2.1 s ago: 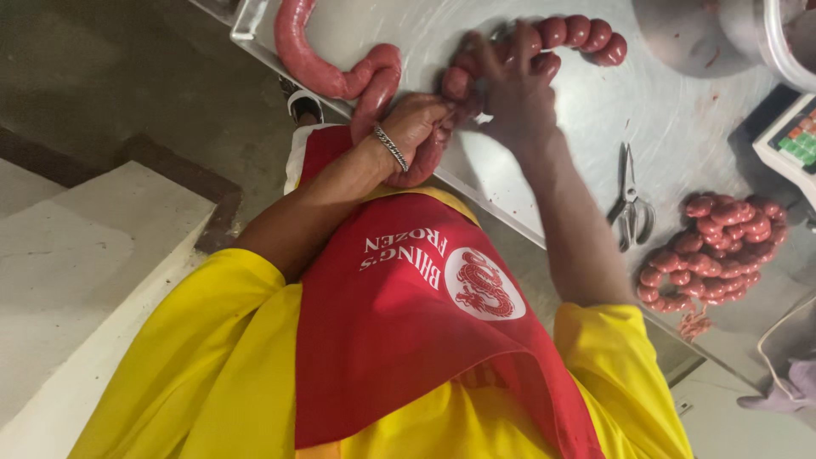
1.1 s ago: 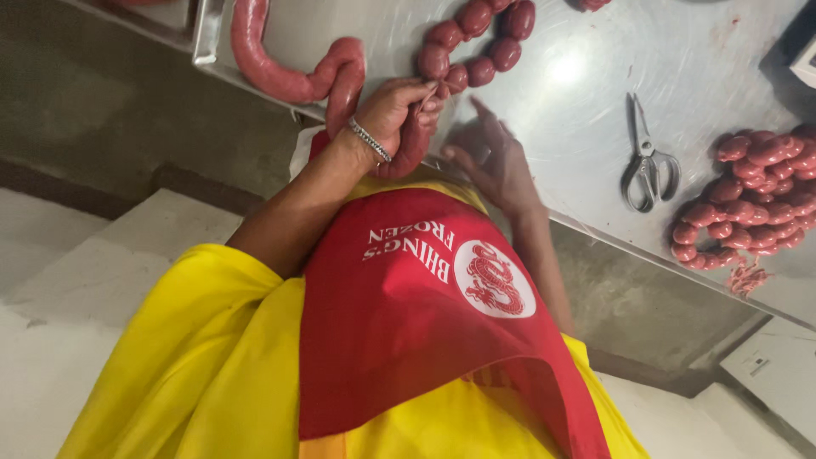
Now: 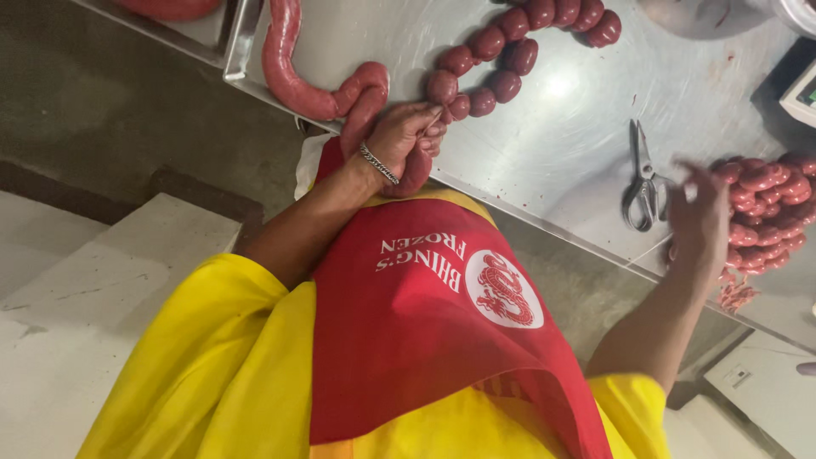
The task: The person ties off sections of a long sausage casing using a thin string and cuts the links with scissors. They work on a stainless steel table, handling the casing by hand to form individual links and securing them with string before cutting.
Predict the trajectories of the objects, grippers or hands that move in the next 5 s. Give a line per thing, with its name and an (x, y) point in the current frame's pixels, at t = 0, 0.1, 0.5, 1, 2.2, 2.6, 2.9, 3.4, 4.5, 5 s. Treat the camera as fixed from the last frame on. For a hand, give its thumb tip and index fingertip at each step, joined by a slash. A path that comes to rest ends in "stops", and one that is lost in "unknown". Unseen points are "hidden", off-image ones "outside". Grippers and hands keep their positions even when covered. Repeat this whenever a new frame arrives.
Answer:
short chain of tied sausage links: (482, 79) (479, 82) (491, 79) (479, 81) (480, 72) (492, 76) (495, 73) (488, 81) (494, 93) (502, 78)
thin white string: (625, 261) (622, 258) (610, 246) (596, 231) (533, 176) (534, 192) hidden hidden (448, 172) (519, 164)
left hand: (436, 107)/(440, 122) (434, 110)/(439, 123) (436, 114)/(445, 125) (438, 108)/(443, 122) (445, 108)/(446, 119) (453, 97)/(453, 110) (451, 102)/(453, 116) (453, 119)/(458, 129) (480, 124)/(490, 146) (503, 104)/(519, 117)
right hand: (664, 186)/(679, 158) (643, 125)/(684, 76) (447, 156)/(415, 88) (701, 282)/(702, 274) (606, 247)/(602, 255) (596, 244)/(594, 257) (639, 222)/(632, 215) unknown

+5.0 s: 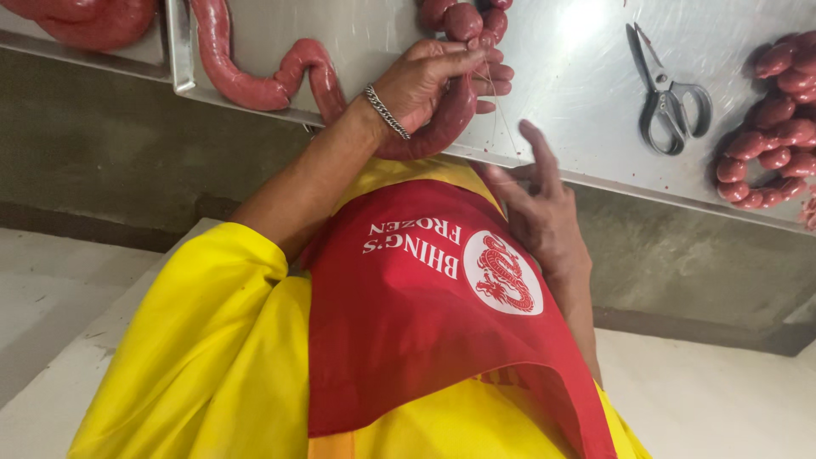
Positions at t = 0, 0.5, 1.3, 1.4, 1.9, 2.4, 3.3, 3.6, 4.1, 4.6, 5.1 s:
long red sausage casing: (291, 74) (294, 66) (288, 65) (293, 61) (300, 63) (312, 70) (314, 67) (314, 65) (320, 68) (316, 63) (315, 63)
short chain of tied sausage links: (467, 18) (472, 25) (451, 29) (450, 27) (461, 33) (492, 42) (470, 43) (468, 45) (479, 43) (476, 48) (460, 35)
black-handled scissors: (664, 89) (664, 89) (664, 89) (664, 89) (664, 89) (664, 89) (678, 91) (665, 98) (535, 153) (488, 119) (591, 99)
thin white string: (500, 112) (519, 143) (492, 127) (490, 126) (474, 116) (609, 183) (558, 133) (552, 138) (631, 174) (620, 175) hidden
left hand: (472, 47)/(496, 59) (472, 55)/(490, 64) (442, 37)/(477, 44) (444, 41)/(481, 51) (459, 65)/(482, 75) (494, 82)/(506, 92) (441, 80)/(446, 92) (425, 75)/(435, 90) (432, 77)/(440, 94) (429, 82)/(442, 93) (394, 61)/(407, 70)
right hand: (504, 185)/(481, 167) (569, 197)/(577, 179) (460, 71)/(469, 44) (466, 66)/(471, 46) (498, 145)/(498, 130) (695, 203)/(690, 185) (681, 145)/(697, 114) (659, 146)/(682, 124) (554, 200)/(524, 174) (501, 159)/(486, 150) (582, 109)/(581, 111)

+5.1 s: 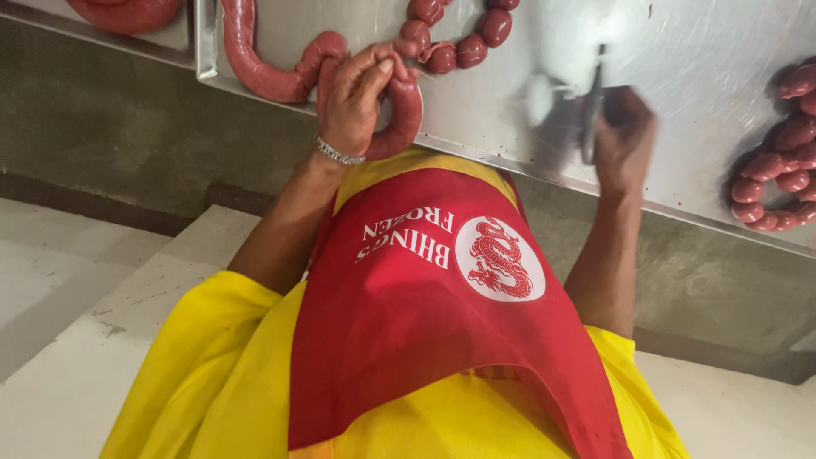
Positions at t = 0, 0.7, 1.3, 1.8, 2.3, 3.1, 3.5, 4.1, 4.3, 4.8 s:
long red sausage casing: (310, 66) (331, 78) (301, 67) (269, 81) (290, 82) (294, 74) (320, 89) (330, 94) (338, 92) (331, 75)
short chain of tied sausage links: (456, 36) outside (677, 33) hidden hidden hidden hidden hidden hidden hidden
black-handled scissors: (594, 102) (703, 59) stops
thin white string: hidden hidden (462, 140) (443, 137) (437, 138) (602, 197) (652, 255) (637, 180) (553, 127) (612, 202)
left hand: (390, 63)/(403, 72) (386, 101)/(403, 104) (385, 47)/(403, 51) (397, 8)/(415, 15) (421, 38)/(438, 46) (496, 81)/(501, 92) (532, 86)/(533, 101) (544, 121)/(557, 107) (543, 133)/(557, 112) (544, 91)/(540, 107)
right hand: (590, 112)/(589, 113) (409, 22)/outside (692, 51)/(667, 39) unknown

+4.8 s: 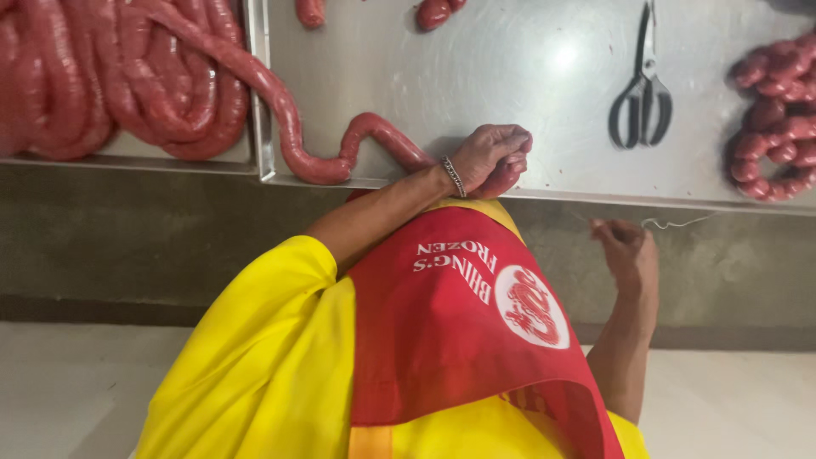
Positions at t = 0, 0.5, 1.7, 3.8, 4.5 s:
long red sausage casing: (347, 156) (339, 160) (334, 151) (437, 119) (455, 113)
thin white string: (612, 222) (521, 184) (574, 192) stops
left hand: (524, 138)/(525, 151) (527, 161)/(528, 160) (439, 189)/(432, 147) (501, 152)/(494, 111) (545, 149)/(527, 108)
right hand: (591, 216)/(590, 230) (526, 190)/(525, 178) (623, 217)/(666, 212) outside outside

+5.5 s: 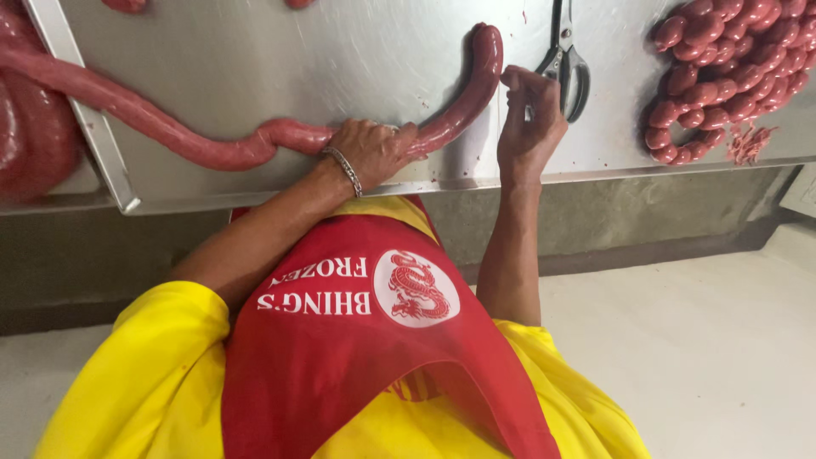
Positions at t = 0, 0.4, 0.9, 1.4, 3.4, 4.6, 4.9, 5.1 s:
long red sausage casing: (287, 134) (284, 132) (274, 136) (257, 136) (274, 126) (199, 119) (195, 127) (187, 114)
thin white string: (500, 77) (503, 74) hidden hidden hidden hidden hidden (431, 170)
left hand: (421, 156)/(403, 136) (419, 156)/(403, 139) (405, 166)/(387, 142) (394, 166)/(378, 140) (147, 107)/(94, 52) (391, 135)/(388, 125) (398, 131)/(399, 140) (393, 115)/(379, 141)
right hand: (522, 75)/(523, 74) (521, 77)/(519, 72) (699, 20)/(687, 26) unknown

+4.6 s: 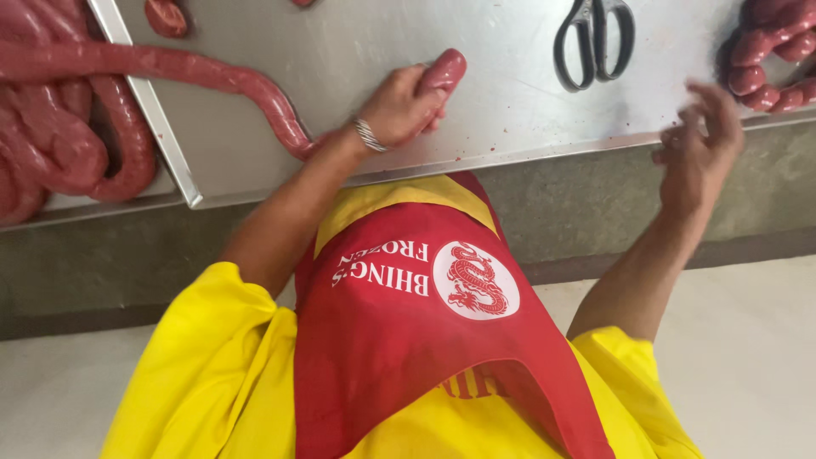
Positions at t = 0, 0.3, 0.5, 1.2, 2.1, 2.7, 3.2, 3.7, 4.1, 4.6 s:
long red sausage casing: (274, 108) (268, 109) (264, 103) (259, 113) (287, 93) (279, 90) (280, 89) (264, 87) (269, 73) (271, 92)
thin white string: hidden hidden (492, 125) (594, 224) (563, 218) (541, 213) (604, 216) (568, 191) (570, 191) (585, 196)
left hand: (443, 94)/(440, 86) (445, 83)/(450, 96) (442, 71)/(433, 103) (429, 58)/(439, 85) (431, 57)/(435, 82) (417, 69)/(421, 85) (404, 66)/(405, 81) (426, 62)/(437, 78) (450, 48)/(453, 68) (444, 74)/(436, 63)
right hand: (684, 117)/(699, 92) (475, 82)/(456, 35) (484, 150)/(468, 118) (548, 223)/(546, 230) (437, 136)/(421, 57) (540, 217)/(533, 221) (574, 198)/(568, 211) (566, 196)/(565, 209) (577, 198)/(575, 209) (597, 204)/(595, 214)

